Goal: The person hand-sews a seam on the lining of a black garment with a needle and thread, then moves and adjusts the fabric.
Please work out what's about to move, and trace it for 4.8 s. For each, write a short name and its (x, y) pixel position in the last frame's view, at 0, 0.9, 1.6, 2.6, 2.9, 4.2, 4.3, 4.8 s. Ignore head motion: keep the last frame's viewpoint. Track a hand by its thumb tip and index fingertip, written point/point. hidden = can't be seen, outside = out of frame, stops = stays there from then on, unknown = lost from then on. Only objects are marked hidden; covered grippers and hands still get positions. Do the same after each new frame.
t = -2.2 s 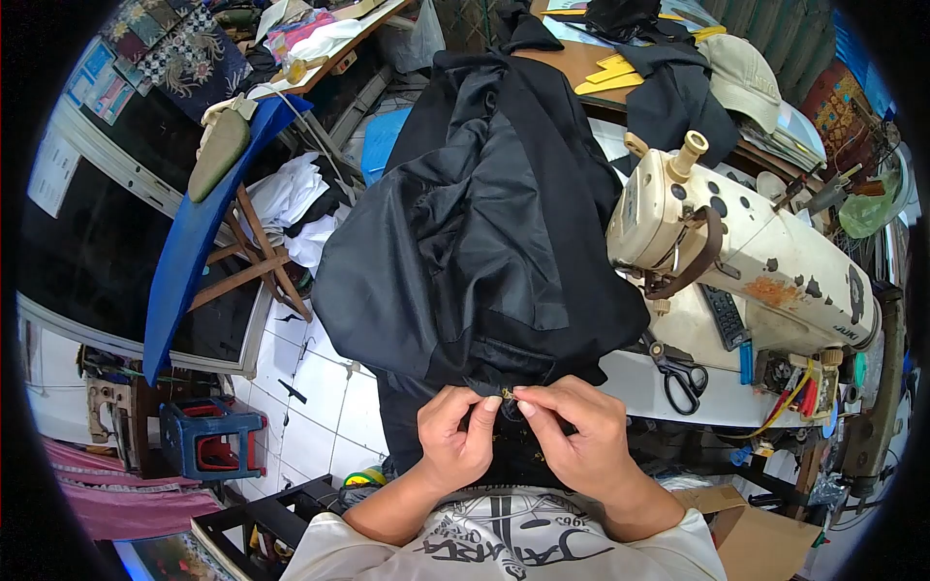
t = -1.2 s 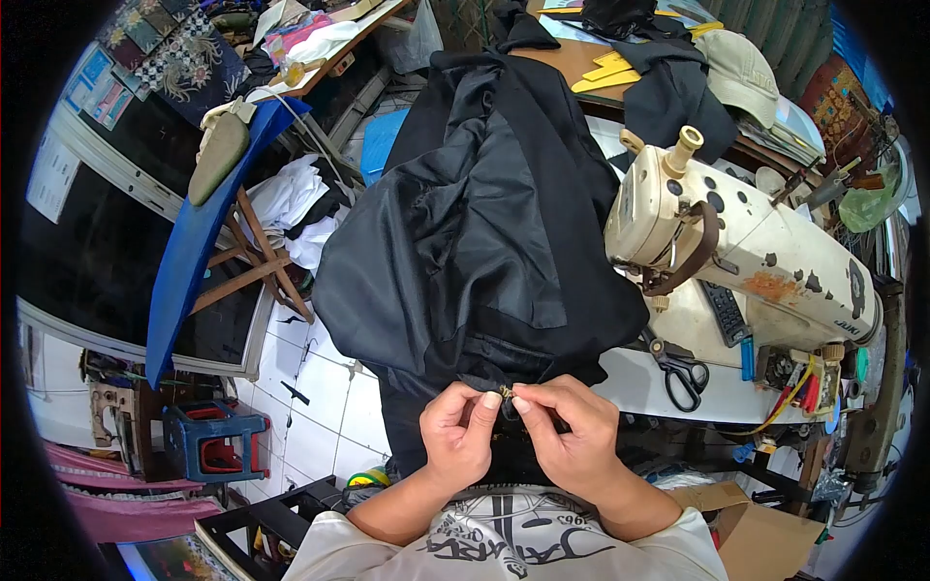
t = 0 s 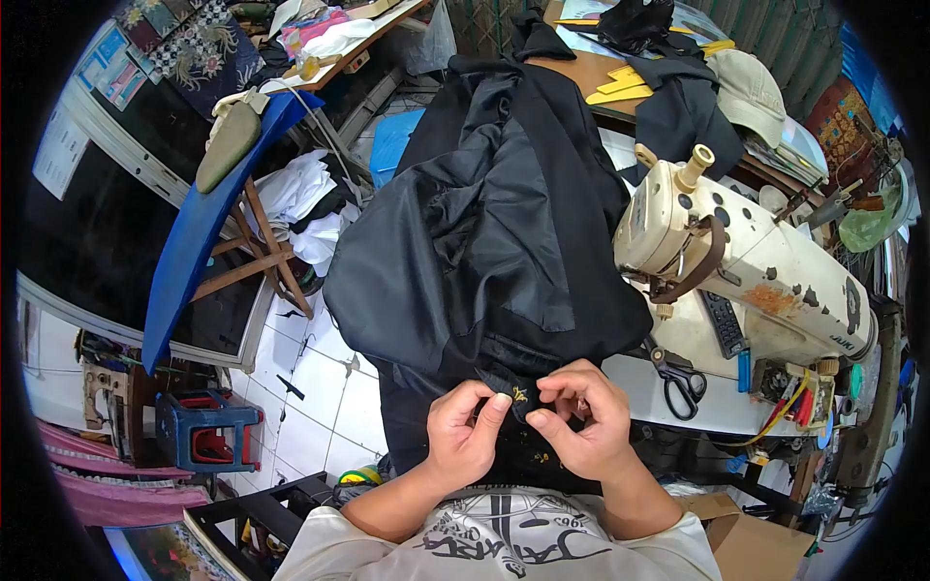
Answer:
left hand: (505, 395)/(503, 402) (492, 391)/(488, 400) (492, 386)/(495, 395) (494, 387)/(500, 391) (495, 388)/(498, 392) (493, 379)/(495, 386) (496, 385)/(496, 389) (496, 390)/(497, 396)
right hand: (529, 413)/(545, 390) (550, 368)/(562, 366) (540, 404)/(535, 384) (529, 395)/(529, 384) (526, 395)/(529, 386) (524, 434)/(532, 431) (533, 405)/(534, 400) (529, 400)/(527, 390)

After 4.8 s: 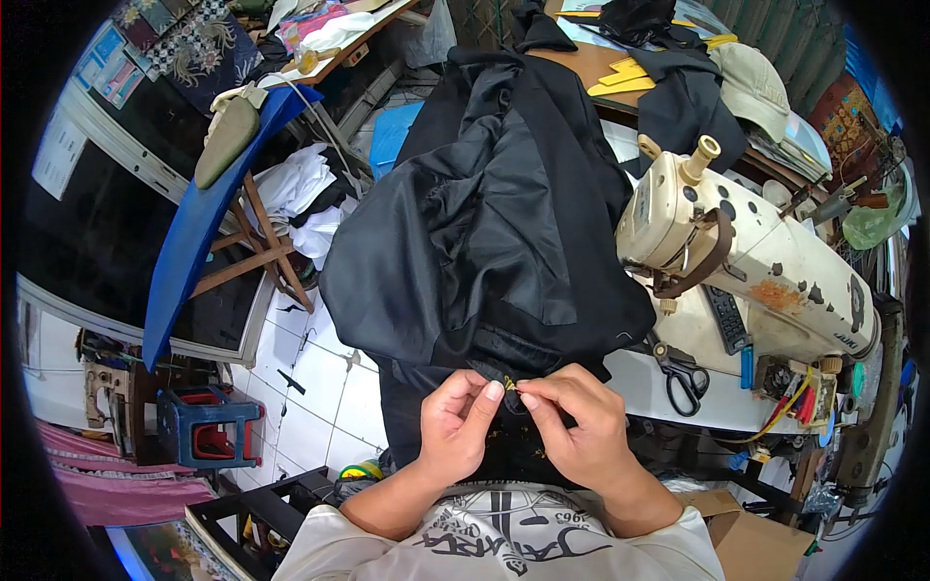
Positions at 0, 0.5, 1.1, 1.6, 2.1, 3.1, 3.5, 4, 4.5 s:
right hand: (530, 397)/(528, 386) (530, 396)/(528, 385) (530, 405)/(532, 393) (532, 401)/(532, 390) (531, 403)/(531, 391) (528, 401)/(529, 393) (524, 403)/(529, 394) (525, 405)/(535, 399) (527, 428)/(543, 411)

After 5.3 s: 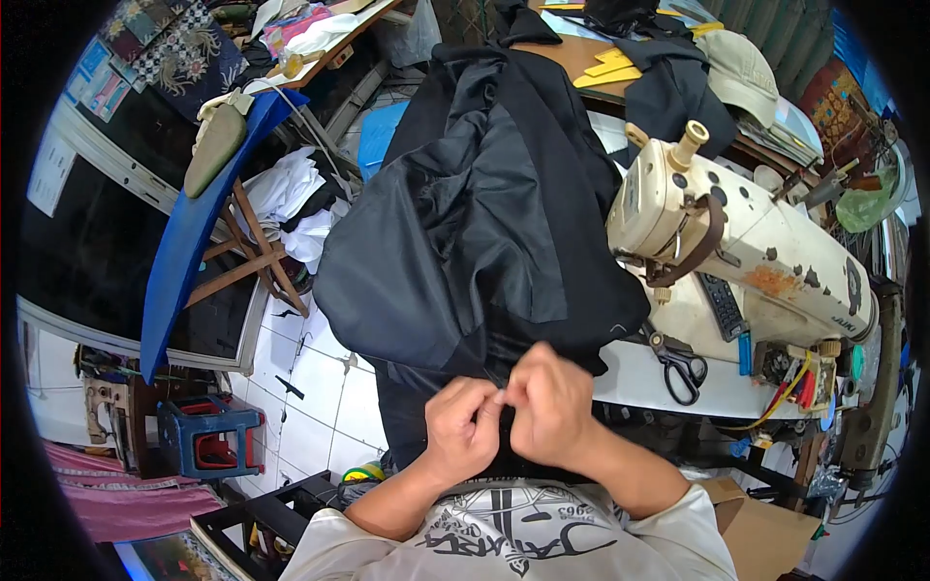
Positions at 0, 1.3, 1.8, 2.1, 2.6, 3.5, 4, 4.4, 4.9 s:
left hand: (505, 394)/(497, 399) (497, 390)/(490, 396) (507, 394)/(496, 397) (482, 384)/(480, 393) (493, 387)/(487, 391) (481, 378)/(483, 382) (462, 365)/(473, 371) (465, 367)/(484, 374) (468, 370)/(485, 374)
right hand: (524, 367)/(533, 365) (522, 401)/(535, 384) (517, 400)/(526, 393) (534, 372)/(543, 364) (514, 400)/(524, 382) (527, 401)/(517, 386) (536, 401)/(526, 381) (524, 388)/(513, 367) (523, 386)/(511, 365)

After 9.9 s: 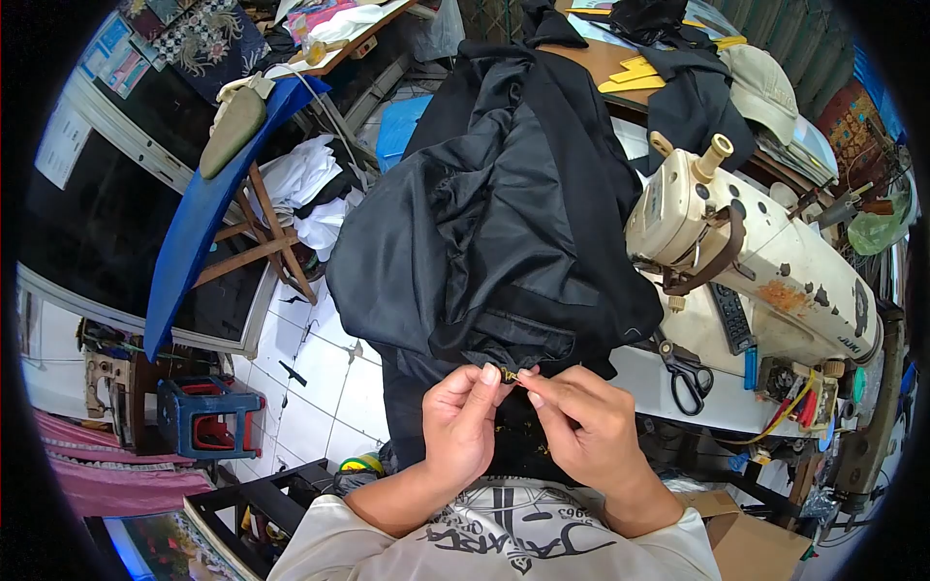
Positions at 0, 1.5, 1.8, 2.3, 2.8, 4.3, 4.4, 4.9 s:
small sewing needle: (517, 379) (514, 379) (514, 379) (514, 379) (516, 389) (525, 426) hidden hidden
left hand: (484, 372)/(501, 381) (479, 371)/(496, 378) (480, 373)/(497, 380) (491, 375)/(501, 388) (492, 381)/(499, 397) (498, 372)/(507, 383) (499, 376)/(509, 386) (516, 387)/(515, 397)
right hand: (540, 396)/(526, 376) (533, 391)/(524, 376) (535, 392)/(525, 376) (538, 394)/(525, 376) (539, 404)/(527, 386) (525, 430)/(533, 419) (525, 425)/(542, 407) (531, 390)/(547, 386)

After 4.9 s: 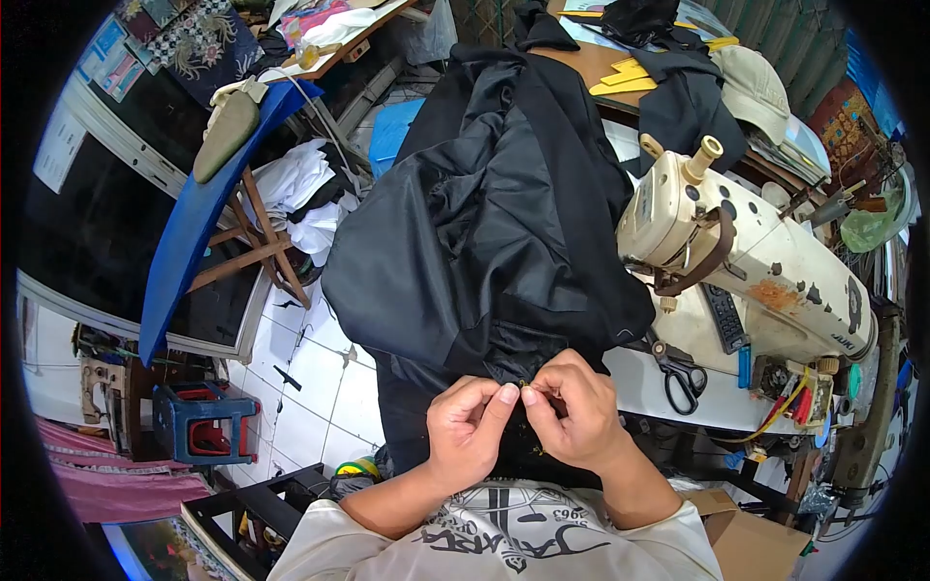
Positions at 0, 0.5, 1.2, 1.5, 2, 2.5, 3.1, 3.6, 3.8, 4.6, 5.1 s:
left hand: (509, 389)/(509, 399) (501, 385)/(503, 397) (486, 369)/(498, 382) (490, 376)/(499, 388) (490, 368)/(500, 376) (495, 369)/(500, 384) (497, 370)/(500, 385) (495, 368)/(503, 383) (494, 367)/(503, 384) (496, 369)/(503, 382) (510, 377)/(509, 391)
right hand: (525, 392)/(540, 387) (522, 396)/(538, 385) (546, 386)/(551, 381) (527, 389)/(536, 379) (538, 392)/(533, 374) (537, 392)/(528, 377) (537, 392)/(529, 377) (524, 389)/(524, 378) (525, 388)/(527, 378) (533, 395)/(533, 381) (535, 386)/(539, 380)

